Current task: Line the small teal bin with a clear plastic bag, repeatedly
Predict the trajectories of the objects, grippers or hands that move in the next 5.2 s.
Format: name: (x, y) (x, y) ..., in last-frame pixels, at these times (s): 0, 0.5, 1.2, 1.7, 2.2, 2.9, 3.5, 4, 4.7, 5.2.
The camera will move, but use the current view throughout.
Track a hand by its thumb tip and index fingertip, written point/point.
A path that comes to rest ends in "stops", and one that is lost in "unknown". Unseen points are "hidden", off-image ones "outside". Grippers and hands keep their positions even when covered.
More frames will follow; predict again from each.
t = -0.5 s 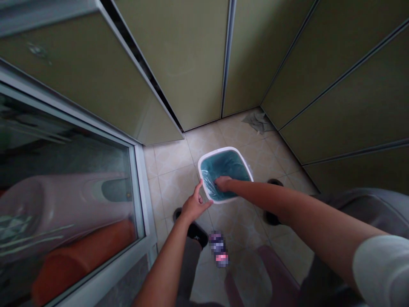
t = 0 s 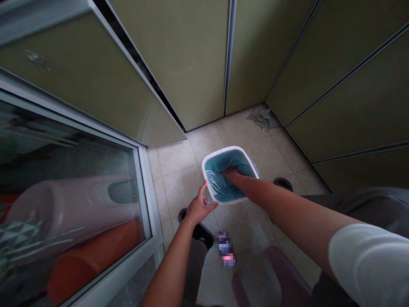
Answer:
white hinged rim of teal bin: (230, 175) (231, 179) (242, 198) (242, 198) (242, 198) (242, 198) (242, 198) (237, 190) (234, 190) (226, 177)
left hand: (217, 203)/(204, 182) (217, 204)/(205, 183) (231, 228)/(227, 216) (224, 235)/(203, 203) unknown
right hand: (228, 183)/(221, 175) (248, 188)/(243, 188) (292, 225)/(276, 217) (286, 214)/(273, 189) unknown

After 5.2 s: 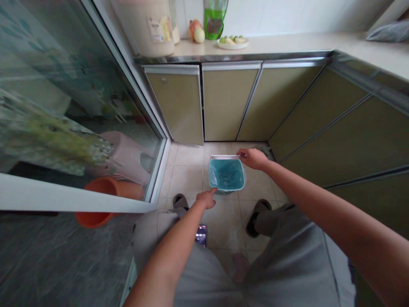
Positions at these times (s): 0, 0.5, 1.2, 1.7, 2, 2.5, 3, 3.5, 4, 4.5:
clear plastic bag: (226, 175) (226, 175) (226, 175) (226, 172) (225, 174) (225, 174) (226, 172) (249, 158) (269, 162) (254, 197)
white hinged rim of teal bin: (226, 158) (225, 141) stops
left hand: (215, 202)/(217, 188) (216, 200)/(217, 188) (213, 193)/(216, 186) (209, 183)/(209, 180) (201, 174)/(199, 174) (207, 167)/(206, 170) (206, 162)/(205, 165) (196, 123)/(196, 126) (198, 178)/(198, 180) (199, 234)/(198, 234)
right hand: (241, 158)/(237, 156) (238, 139)/(235, 128) (240, 140)/(237, 127) (244, 141)/(243, 126) (257, 165)/(257, 166) (247, 165)/(246, 167) (256, 163)/(260, 167) (323, 120)/(331, 128) (391, 168)/(395, 182) (337, 248)/(339, 263)

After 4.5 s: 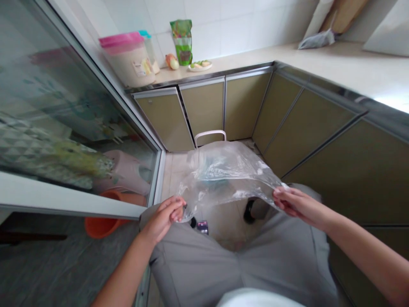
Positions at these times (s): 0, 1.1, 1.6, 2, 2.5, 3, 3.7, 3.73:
clear plastic bag: (227, 177) (220, 208) (219, 202) (218, 198) (217, 190) stops
white hinged rim of teal bin: (211, 142) (211, 142) (211, 142) (211, 142) (211, 142) (210, 143) (214, 168) (215, 168)
left hand: (183, 202)/(184, 204) (199, 180)/(195, 183) (197, 179)/(195, 178) (194, 175)/(193, 175) (193, 175)/(190, 172) (194, 175)/(191, 173) (194, 180)/(193, 173) (194, 180)/(193, 173)
right hand: (271, 191)/(279, 204) (244, 179)/(246, 181) (242, 171)/(243, 174) (241, 172)/(241, 174) (240, 159)/(244, 156) (221, 137)/(218, 132) (234, 178)/(229, 170) (235, 179)/(230, 171)

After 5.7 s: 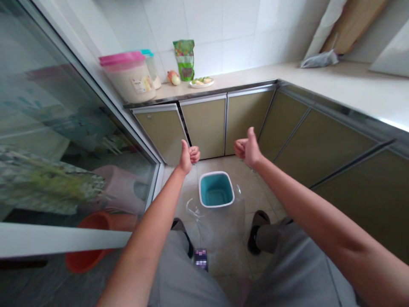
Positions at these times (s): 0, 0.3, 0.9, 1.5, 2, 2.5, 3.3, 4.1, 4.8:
white hinged rim of teal bin: (216, 189) (216, 189) (216, 189) (214, 193) (214, 192) (210, 189) (207, 166) (210, 164) (210, 164)
left hand: (185, 145)/(193, 161) (186, 145)/(192, 158) (187, 200)/(186, 199) (194, 209)/(194, 208) (195, 210)/(196, 210) (196, 208)/(197, 208) (193, 208)/(195, 208) (193, 208)/(195, 209) (197, 202)/(190, 198)
right hand: (251, 133)/(243, 152) (241, 137)/(236, 153) (227, 202)/(229, 205) (227, 206)/(226, 205) (227, 210)/(224, 205) (227, 198)/(224, 193) (218, 159)/(218, 156) (226, 159)/(227, 148) (237, 195)/(239, 200)

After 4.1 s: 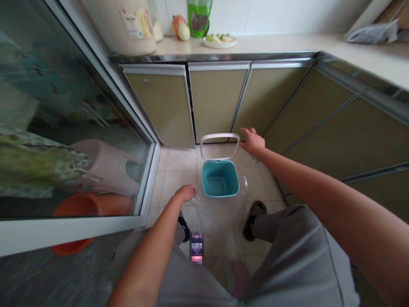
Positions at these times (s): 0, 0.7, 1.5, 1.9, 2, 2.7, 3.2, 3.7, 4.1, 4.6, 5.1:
clear plastic bag: (220, 209) (221, 207) (227, 225) (244, 207) (363, 117) (256, 291) (280, 245) (262, 195) (251, 174) (241, 168) (235, 179)
left hand: (195, 192)/(197, 193) (199, 187)/(192, 182) (200, 193)/(198, 199) (190, 140)/(192, 142) unknown
right hand: (240, 143)/(242, 130) (245, 184)/(247, 189) (260, 208)/(261, 212) (292, 149)/(294, 151) outside (325, 290)/(327, 282) (406, 208)/(334, 176) (350, 138)/(327, 123) (310, 134)/(301, 129) (287, 162)/(279, 150) (273, 176)/(271, 165)

